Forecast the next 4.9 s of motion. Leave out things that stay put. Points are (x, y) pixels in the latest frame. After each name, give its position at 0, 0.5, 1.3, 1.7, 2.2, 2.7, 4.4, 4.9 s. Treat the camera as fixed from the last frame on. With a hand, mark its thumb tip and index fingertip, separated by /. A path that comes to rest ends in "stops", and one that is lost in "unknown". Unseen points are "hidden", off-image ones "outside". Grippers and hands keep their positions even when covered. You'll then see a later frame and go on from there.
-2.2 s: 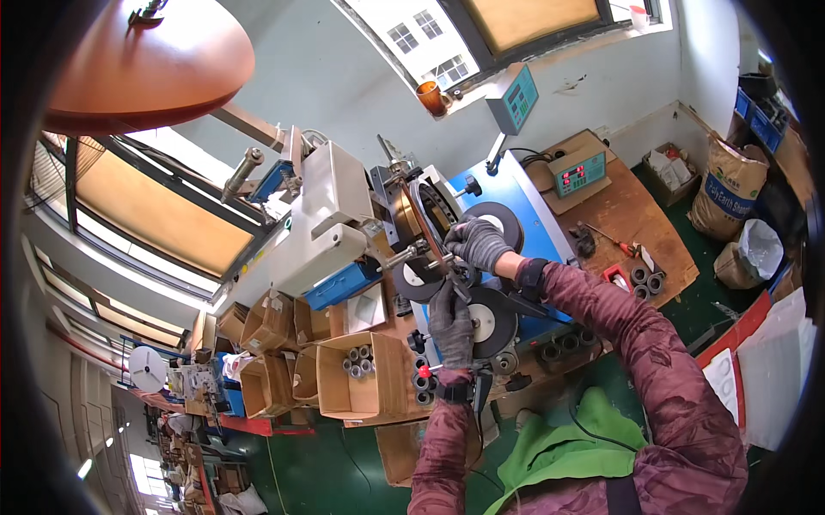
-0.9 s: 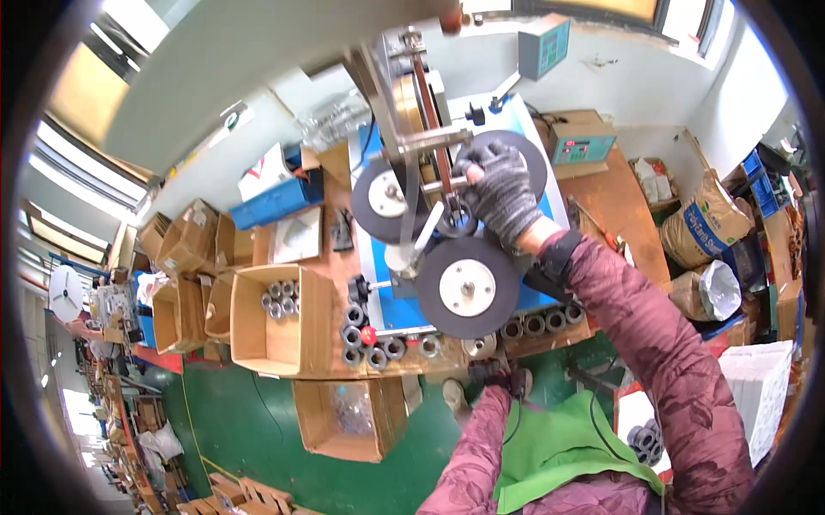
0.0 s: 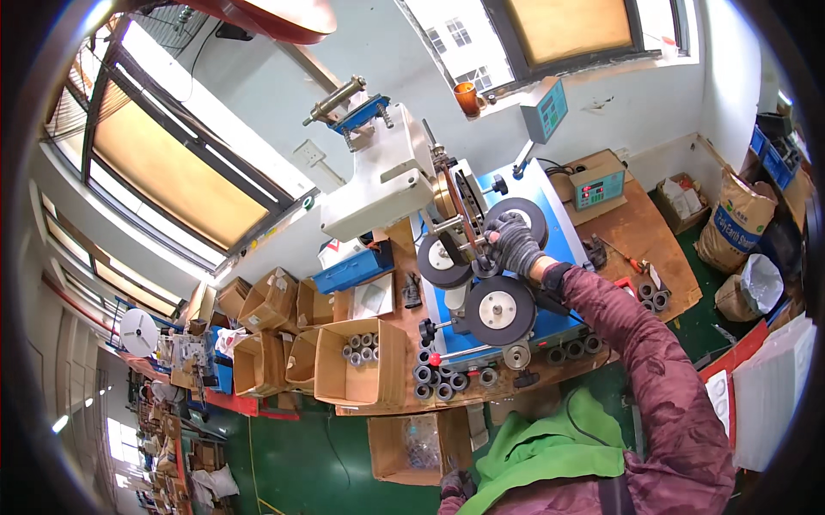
tape-wrapped metal ring core: (489, 377) (489, 377) (489, 377) (489, 377) (489, 377) (489, 377) (359, 453) (322, 464)
small dark scissors: hidden (453, 441) (458, 442) (458, 446) (460, 446) (474, 416) hidden (332, 432)
left hand: (465, 469)/(464, 471) (458, 447)/(461, 448) (461, 446)/(464, 449) (463, 450)/(465, 452) (465, 450)/(467, 454) (473, 427)/(481, 419) (365, 454)/(362, 440) (325, 464)/(328, 449)
right hand: (490, 249)/(491, 240) (493, 248)/(495, 240) (494, 247)/(497, 241) (493, 249)/(491, 240) (494, 248)/(498, 239) (533, 313)/(530, 307) (388, 485)/(372, 484) (327, 442)/(331, 446)

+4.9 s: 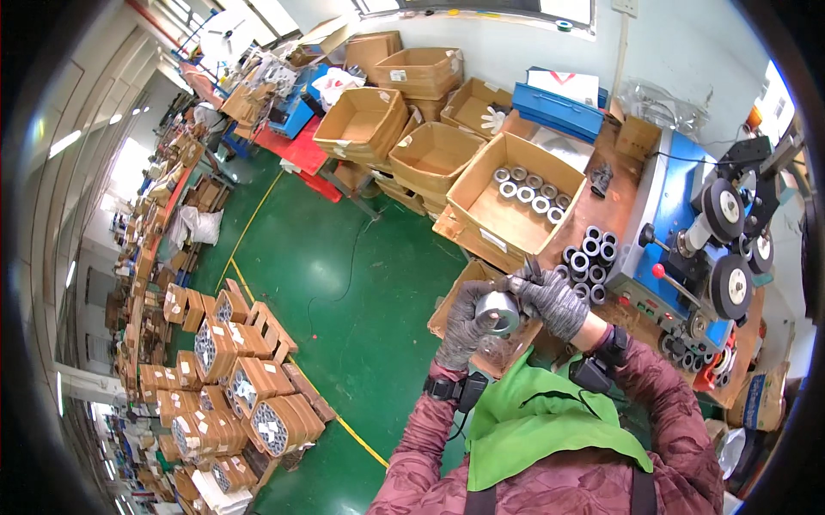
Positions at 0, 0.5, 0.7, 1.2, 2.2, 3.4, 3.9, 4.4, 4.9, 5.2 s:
tape-wrapped metal ring core: (496, 313) (471, 302) (430, 326) (399, 348) (458, 349) (578, 365) (630, 377) (645, 382) (637, 383) (644, 384)
small dark scissors: (532, 273) (511, 277) (517, 253) hidden hidden hidden hidden hidden hidden hidden
left hand: (501, 316)/(493, 289) (466, 305)/(470, 295) (428, 326)/(431, 325) (403, 343)/(397, 346) (456, 350)/(455, 346) (581, 362)/(575, 355) (632, 377)/(624, 370) (646, 386)/(640, 379) (637, 387)/(631, 378) (648, 387)/(641, 379)
right hand: (515, 282)/(507, 289) (491, 283)/(485, 287) (510, 258)/(508, 264) (535, 280)/(529, 295) (538, 324)/(533, 334) (702, 380)/(706, 384) (697, 386)/(700, 384) (690, 394)/(687, 394) (694, 393)/(690, 396) (673, 413)/(670, 417)

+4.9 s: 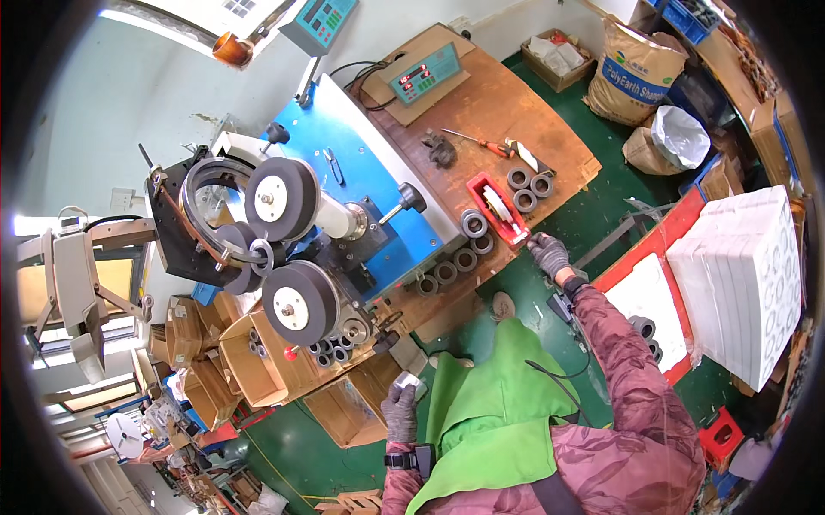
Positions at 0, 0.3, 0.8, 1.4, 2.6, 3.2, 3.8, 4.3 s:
tape-wrapped metal ring core: (409, 385) (411, 382) (406, 366) (405, 388) (431, 332) (419, 370) (431, 365) (436, 356)
left hand: (409, 391)/(407, 382) (414, 384)/(412, 374) (411, 373)/(416, 366) (399, 408)/(401, 383) (450, 347)/(435, 324) (428, 379)/(418, 365) (441, 375)/(430, 361) (440, 370)/(429, 355)
right hand: (524, 244)/(528, 245) (539, 272)/(544, 273) (422, 378)/(430, 363) (414, 387)/(402, 362) (442, 347)/(442, 343) (512, 231)/(520, 217) (518, 241)/(534, 225) (555, 253)/(561, 238)

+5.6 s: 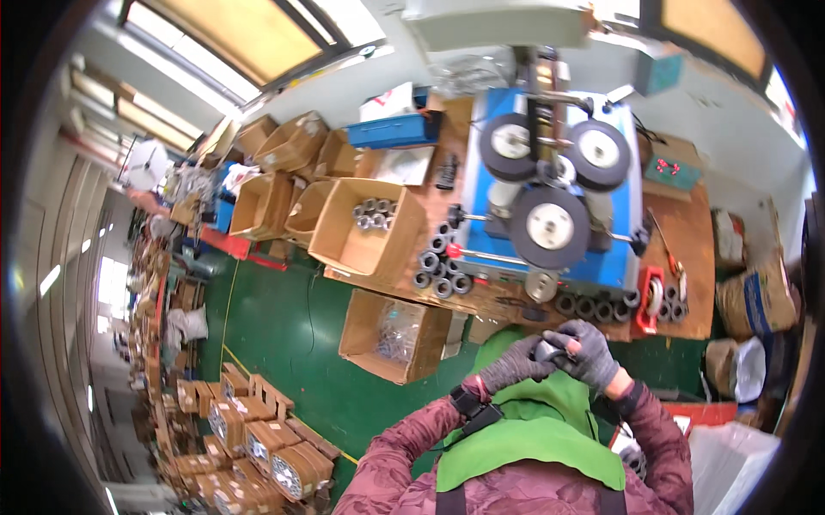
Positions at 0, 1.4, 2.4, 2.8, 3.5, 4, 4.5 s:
left hand: (551, 367)/(551, 347) (370, 231)/(372, 229) (541, 441)/(542, 440) (554, 454)/(555, 452) (555, 384)/(554, 379) (477, 409)/(478, 402) (428, 429)/(430, 427)
right hand: (555, 359)/(552, 334) (537, 436)/(543, 438) (447, 501)/(443, 498) (435, 489)/(431, 487) (526, 497)/(525, 497) (560, 511)/(560, 512) (575, 496)/(578, 495)

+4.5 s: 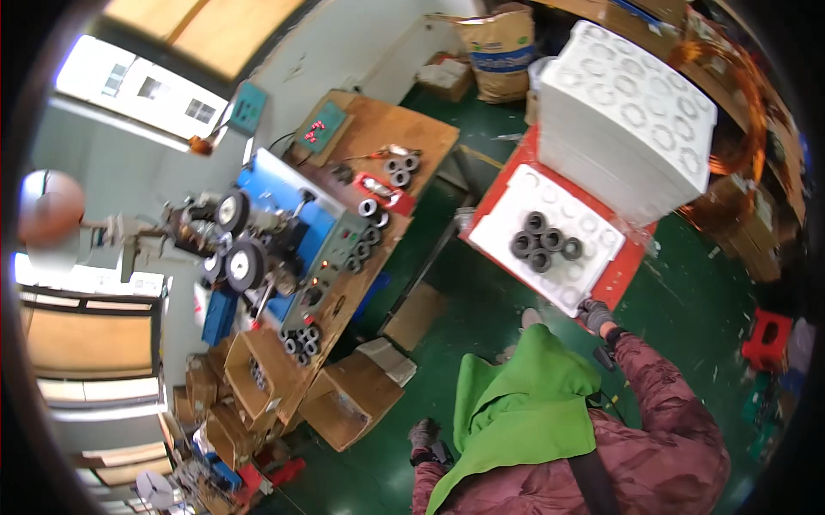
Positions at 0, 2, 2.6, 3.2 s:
left hand: (430, 421)/(432, 418) (400, 397)/(396, 399) (358, 359)/(364, 366) (393, 383)/(384, 386)
right hand: (583, 313)/(584, 310) (554, 319)/(579, 288) (552, 317)/(574, 286) (543, 318)/(567, 289)

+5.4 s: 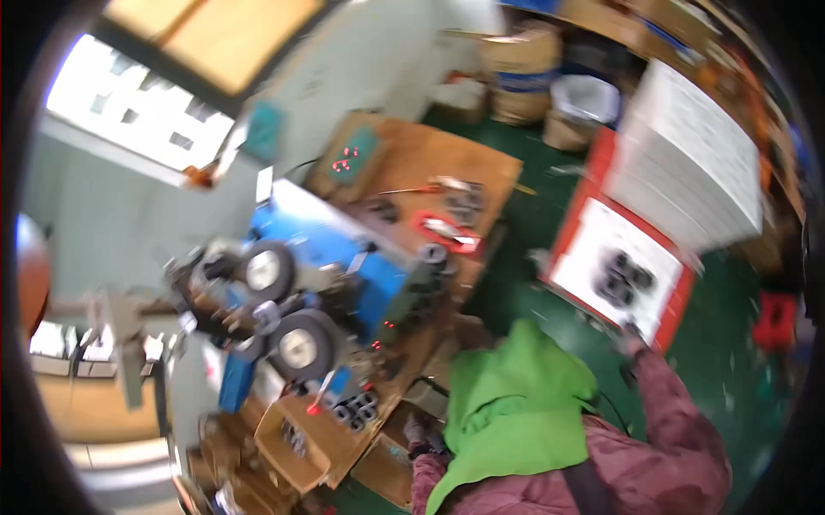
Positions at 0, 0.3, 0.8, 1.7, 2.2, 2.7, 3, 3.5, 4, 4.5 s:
left hand: (422, 407)/(424, 408) (441, 429)/(437, 425) (433, 414)/(419, 403) (426, 419)/(414, 408) (422, 420)/(414, 411) (427, 422)/(417, 409) (425, 422)/(415, 413) (426, 426)/(413, 420) (419, 424)/(414, 420) (415, 418)/(418, 417)
right hand: (618, 353)/(627, 332) (609, 358)/(636, 328) (608, 362)/(635, 328) (597, 355)/(625, 324) (603, 360)/(631, 328) (599, 360)/(632, 330) stops

